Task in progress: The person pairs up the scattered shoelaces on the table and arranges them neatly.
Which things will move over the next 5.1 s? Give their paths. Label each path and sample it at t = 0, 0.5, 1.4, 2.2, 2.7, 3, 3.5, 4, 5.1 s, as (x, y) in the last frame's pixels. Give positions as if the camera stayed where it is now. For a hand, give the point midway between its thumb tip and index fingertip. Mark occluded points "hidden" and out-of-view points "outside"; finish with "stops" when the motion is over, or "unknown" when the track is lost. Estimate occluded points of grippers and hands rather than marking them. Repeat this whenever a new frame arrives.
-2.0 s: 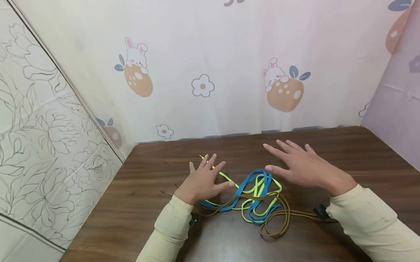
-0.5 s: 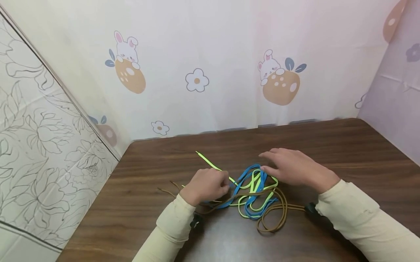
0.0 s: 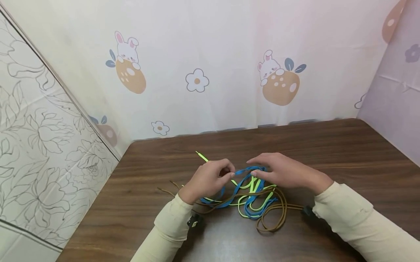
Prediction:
blue shoelace: (251, 208) (251, 207) (264, 172) (270, 138) (267, 135) (265, 133) (261, 130) (257, 127) (256, 128)
left hand: (241, 175) (244, 172) (224, 160) (207, 153) (198, 149) (192, 146) (181, 142) (175, 141) (171, 143)
right hand: (256, 170) (256, 178) (276, 151) (295, 140) (303, 136) (308, 132) (317, 127) (328, 120) (341, 118)

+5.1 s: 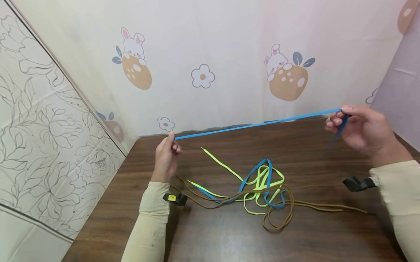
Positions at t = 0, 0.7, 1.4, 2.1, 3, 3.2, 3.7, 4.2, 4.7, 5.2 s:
blue shoelace: (262, 124) (259, 132) (257, 137) (257, 142) (258, 147) (259, 147) (261, 149) (271, 150) stops
left hand: (177, 139) (182, 143) (180, 146) (180, 149) (181, 150) (181, 149) (182, 149) (181, 148) (199, 148) (216, 155)
right hand: (352, 113) (341, 124) (340, 130) (340, 136) (343, 141) (343, 141) (345, 139) (346, 135) stops

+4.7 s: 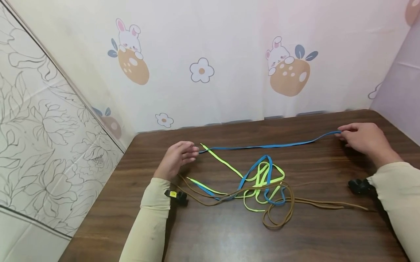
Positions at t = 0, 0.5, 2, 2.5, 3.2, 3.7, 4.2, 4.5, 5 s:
blue shoelace: (260, 159) (260, 159) (260, 159) (259, 160) (254, 160) (251, 161) (249, 164) (247, 166) (247, 167)
left hand: (198, 145) (215, 152) (250, 180) (249, 187) (244, 194) (246, 197) (250, 197) (254, 199) (259, 205)
right hand: (350, 130) (350, 129) (342, 129) (336, 128) (333, 129) (328, 130) (318, 129) (311, 133) (303, 138)

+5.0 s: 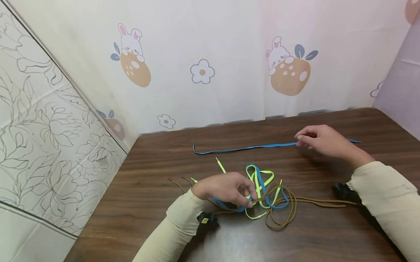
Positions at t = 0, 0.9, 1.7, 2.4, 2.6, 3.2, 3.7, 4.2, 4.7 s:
blue shoelace: (248, 167) (256, 173) (246, 169) (246, 162) (248, 163) (253, 168) (255, 169) (255, 168) (255, 165)
left hand: (260, 206) (264, 204) (246, 172) (249, 159) (255, 164) (262, 170) (262, 170) (259, 166) (255, 165)
right hand: (304, 138) (282, 150) (271, 163) (266, 166) (262, 169) (264, 169) (266, 173) (271, 173) (273, 168)

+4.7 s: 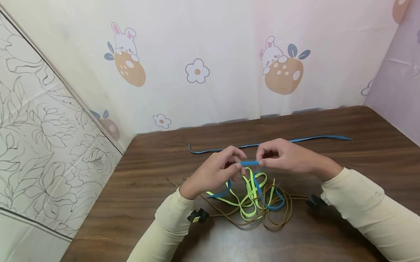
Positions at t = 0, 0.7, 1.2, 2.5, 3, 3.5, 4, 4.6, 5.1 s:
blue shoelace: (249, 163) (250, 157) (251, 153) (251, 144) (249, 142) (250, 139) (252, 137) stops
left hand: (249, 163) (245, 161) (240, 160) (228, 150) (224, 147) (217, 144) (213, 144) (208, 143) (203, 144)
right hand: (267, 166) (277, 156) (283, 152) (292, 142) (294, 141) (297, 135) (303, 132) (304, 130) (309, 128)

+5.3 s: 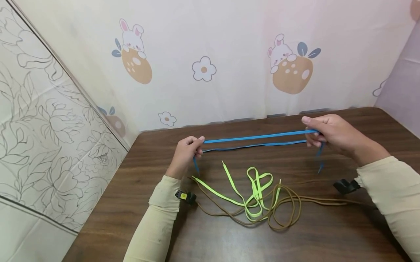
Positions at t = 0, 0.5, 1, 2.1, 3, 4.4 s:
blue shoelace: (260, 137) (261, 136) (260, 137) (263, 143) (262, 150) (265, 151)
left hand: (208, 143) (208, 145) (205, 146) (205, 148) (205, 151) (200, 154)
right hand: (322, 129) (328, 127) (333, 126) (339, 135) (335, 140) (340, 136)

